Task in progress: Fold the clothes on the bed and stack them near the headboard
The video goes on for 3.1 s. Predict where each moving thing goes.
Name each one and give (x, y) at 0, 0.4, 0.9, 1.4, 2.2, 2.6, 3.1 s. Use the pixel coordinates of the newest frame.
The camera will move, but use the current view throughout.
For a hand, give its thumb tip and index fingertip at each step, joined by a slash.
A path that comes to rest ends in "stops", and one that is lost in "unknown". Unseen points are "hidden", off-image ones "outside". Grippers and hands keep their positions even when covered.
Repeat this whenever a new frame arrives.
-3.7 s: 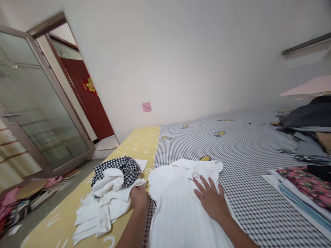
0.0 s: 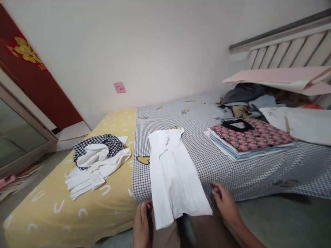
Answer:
white short-sleeved blouse: (175, 176) (175, 176) (174, 182) (174, 169) (173, 171) (173, 174) (174, 170)
left hand: (144, 205)/(150, 204) (150, 197)/(163, 188) unknown
right hand: (214, 190)/(209, 186) (203, 183)/(190, 179) (209, 214)/(208, 217) (184, 147)/(182, 147) (163, 156)/(160, 151) (164, 158)/(161, 153) (179, 145)/(177, 143)

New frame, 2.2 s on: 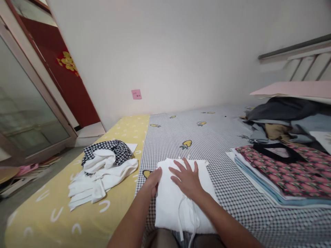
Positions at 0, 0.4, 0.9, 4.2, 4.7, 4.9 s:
white short-sleeved blouse: (184, 196) (183, 199) (185, 194) (185, 138) (196, 188) (196, 188)
left hand: (163, 167)/(166, 169) (158, 212)/(151, 201) (174, 180)/(177, 169) unknown
right hand: (174, 176)/(170, 168) (174, 177)/(170, 170) (194, 165)/(191, 161) (192, 136)/(185, 136) (212, 205)/(205, 194) (216, 216)/(208, 210)

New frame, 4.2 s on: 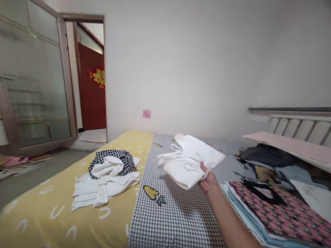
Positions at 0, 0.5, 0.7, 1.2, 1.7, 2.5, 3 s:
white short-sleeved blouse: (190, 161) (194, 210) (194, 210) (194, 210) (193, 208) stops
right hand: (196, 160)/(190, 159) (208, 228)/(201, 219) (210, 239)/(203, 235) (196, 191)/(195, 185) (198, 193)/(196, 187) (198, 192)/(196, 188) (223, 208)/(219, 204)

